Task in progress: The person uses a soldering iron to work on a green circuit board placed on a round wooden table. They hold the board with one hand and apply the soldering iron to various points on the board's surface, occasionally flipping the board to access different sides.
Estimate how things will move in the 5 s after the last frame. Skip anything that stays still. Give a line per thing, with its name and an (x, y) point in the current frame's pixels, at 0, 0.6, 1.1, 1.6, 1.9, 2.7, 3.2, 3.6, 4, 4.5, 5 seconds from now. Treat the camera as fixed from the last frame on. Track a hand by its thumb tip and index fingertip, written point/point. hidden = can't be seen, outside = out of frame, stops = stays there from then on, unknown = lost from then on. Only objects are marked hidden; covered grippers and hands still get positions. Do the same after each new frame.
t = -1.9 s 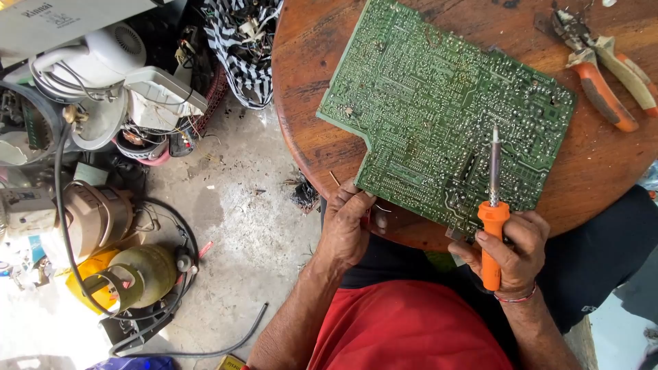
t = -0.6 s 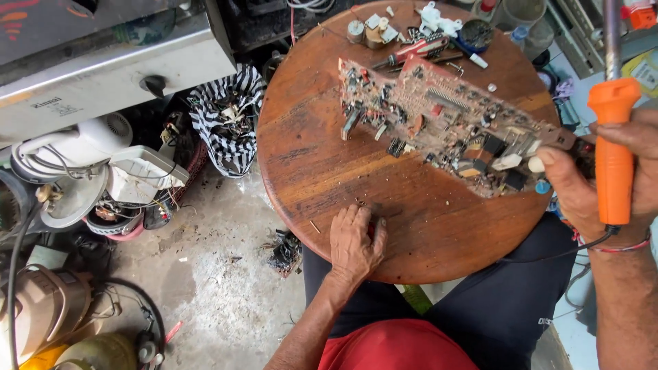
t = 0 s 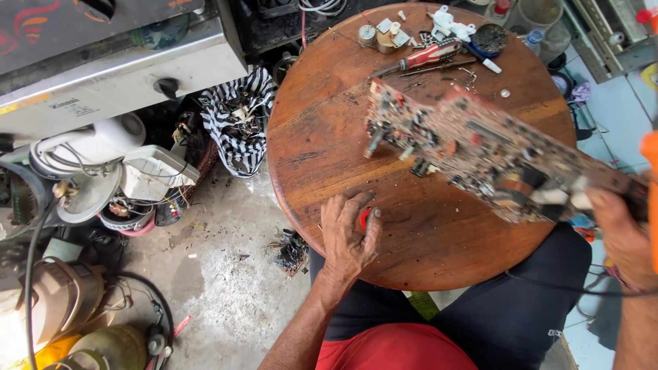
green circuit board: (493, 154) (488, 218) (464, 235) (462, 232) (469, 226) (492, 184) (487, 183) (482, 183) (481, 183) (483, 185) (492, 183)
orange-handled soldering iron: (651, 154) (649, 226) (647, 288) (639, 294) (654, 272) outside outside (657, 180) (655, 182) (655, 184) outside
small clear-handled screwdriver: hidden (452, 145) (452, 145) (452, 145) (454, 144) (395, 191) (405, 163) (402, 155) (402, 149) (403, 150) (407, 141)
left hand: (376, 211)/(370, 195) (318, 186)/(320, 178) (348, 115)/(355, 108) (433, 138)/(461, 126) (441, 114)/(429, 127) (358, 200)/(366, 191) (373, 168)/(379, 155) (370, 160)/(376, 148) (371, 148)/(380, 139) (372, 149)/(382, 140) (378, 139)/(388, 129)
right hand: (590, 205)/(621, 175) (600, 249)/(584, 260) (572, 274)/(589, 314) (629, 314)/(578, 277) (645, 296)/(581, 262) (597, 228)/outside (588, 232)/(657, 203) (586, 230)/(611, 206) (585, 231)/(619, 209) (585, 235)/(622, 208) (593, 233)/outside

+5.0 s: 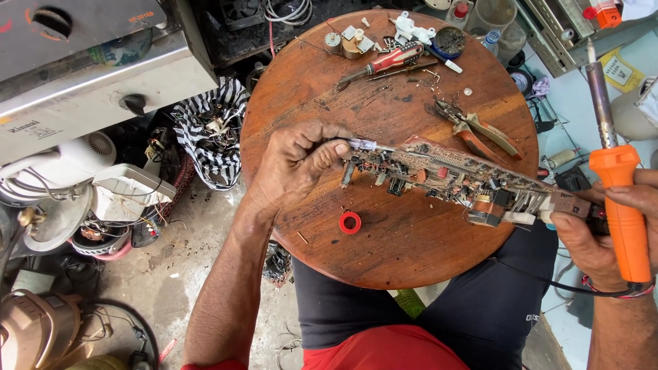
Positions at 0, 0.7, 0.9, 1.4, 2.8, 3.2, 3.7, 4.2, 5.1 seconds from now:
green circuit board: (463, 181) (463, 184) (466, 187) (463, 187) (445, 195) (421, 175) (389, 203) (380, 185) (391, 189)
orange-handled soldering iron: (615, 162) (606, 171) (607, 176) (604, 173) (570, 169) (538, 142) (505, 228) (467, 215) (489, 229)
small clear-handled screwdriver: (373, 146) (383, 151) (386, 153) (389, 152) (366, 170) (350, 221) (336, 266) (344, 251) (361, 267)
left hand: (345, 146)/(355, 136) (362, 153)/(363, 136) (377, 157)/(367, 143) (379, 158)/(377, 144) (397, 185)/(341, 167) (356, 188)/(322, 181) (358, 263)/(339, 258) (344, 254)/(332, 256) (344, 247)/(339, 259)
right hand: (558, 223)/(615, 189) (545, 224)/(594, 198) (547, 232)/(604, 202) (544, 232)/(577, 196) (519, 226)/(572, 195) (522, 188)/(537, 160) (466, 263)/(502, 254) (442, 244)/(464, 235) (462, 274)/(484, 248)

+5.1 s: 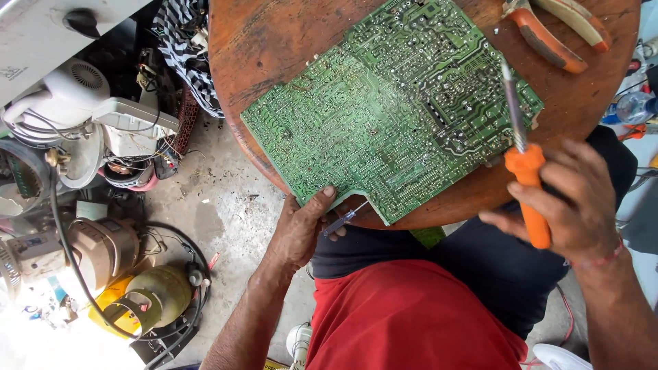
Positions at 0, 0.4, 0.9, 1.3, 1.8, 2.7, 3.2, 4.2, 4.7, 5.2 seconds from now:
green circuit board: (393, 113) (398, 110) (406, 105) stops
orange-handled soldering iron: (525, 161) (501, 257) (477, 260) stops
small clear-handled screwdriver: (349, 216) (355, 215) (367, 209) stops
left hand: (333, 190)/(330, 202) (341, 186)/(345, 221) (353, 187)/(351, 208) (353, 187)/(352, 210) (353, 187)/(351, 207) (353, 187)/(354, 215) (352, 186)/(352, 219) (352, 186)/(352, 213) (353, 185)/(351, 221) (352, 185)/(352, 212)
right hand: (481, 216)/(513, 188) (487, 313)/(506, 281) (481, 302)/(498, 275) (476, 295)/(493, 272) (475, 293)/(491, 271) (478, 296)/(494, 272) stops

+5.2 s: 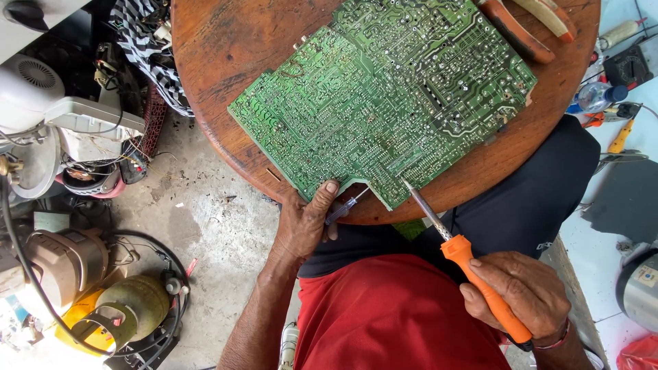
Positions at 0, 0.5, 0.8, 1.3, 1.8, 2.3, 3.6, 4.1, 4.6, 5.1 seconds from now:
orange-handled soldering iron: (456, 249) (454, 250) (456, 249) (453, 249) (454, 250) (453, 250) (444, 240) stops
right hand: (462, 289)/(474, 263) (460, 289)/(472, 264) (462, 287)/(475, 263) (459, 287)/(472, 262) (460, 287)/(472, 263) (460, 288)/(472, 264) (450, 278)/(462, 253) stops

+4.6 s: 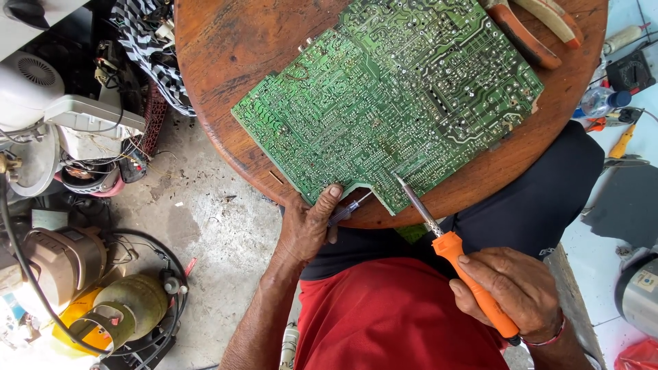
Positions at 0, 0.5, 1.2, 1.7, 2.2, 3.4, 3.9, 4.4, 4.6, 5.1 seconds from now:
orange-handled soldering iron: (447, 246) (447, 245) (462, 252) (457, 248) (450, 244) (448, 245) (448, 246) (449, 245) (449, 245) (464, 252)
right hand: (451, 281)/(462, 259) (453, 280)/(463, 260) (469, 288)/(479, 265) (463, 286)/(475, 263) (456, 280)/(468, 256) (454, 282)/(465, 258) (454, 281)/(465, 258) (454, 280)/(466, 258) (453, 280)/(464, 257) (470, 291)/(481, 267)

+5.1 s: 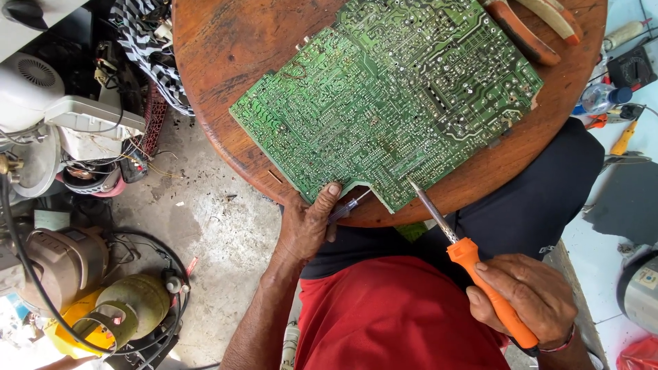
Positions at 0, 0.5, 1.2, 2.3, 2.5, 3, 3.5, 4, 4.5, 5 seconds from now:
orange-handled soldering iron: (464, 252) (458, 251) (458, 252) (450, 243) stops
right hand: (469, 290)/(481, 267) (464, 288)/(475, 265) (464, 288)/(475, 266) (455, 280)/(467, 257) (453, 280)/(465, 257) (452, 280)/(463, 257) (452, 280)/(463, 258) (457, 279)/(468, 257) (452, 279)/(463, 258) (449, 279)/(458, 261)

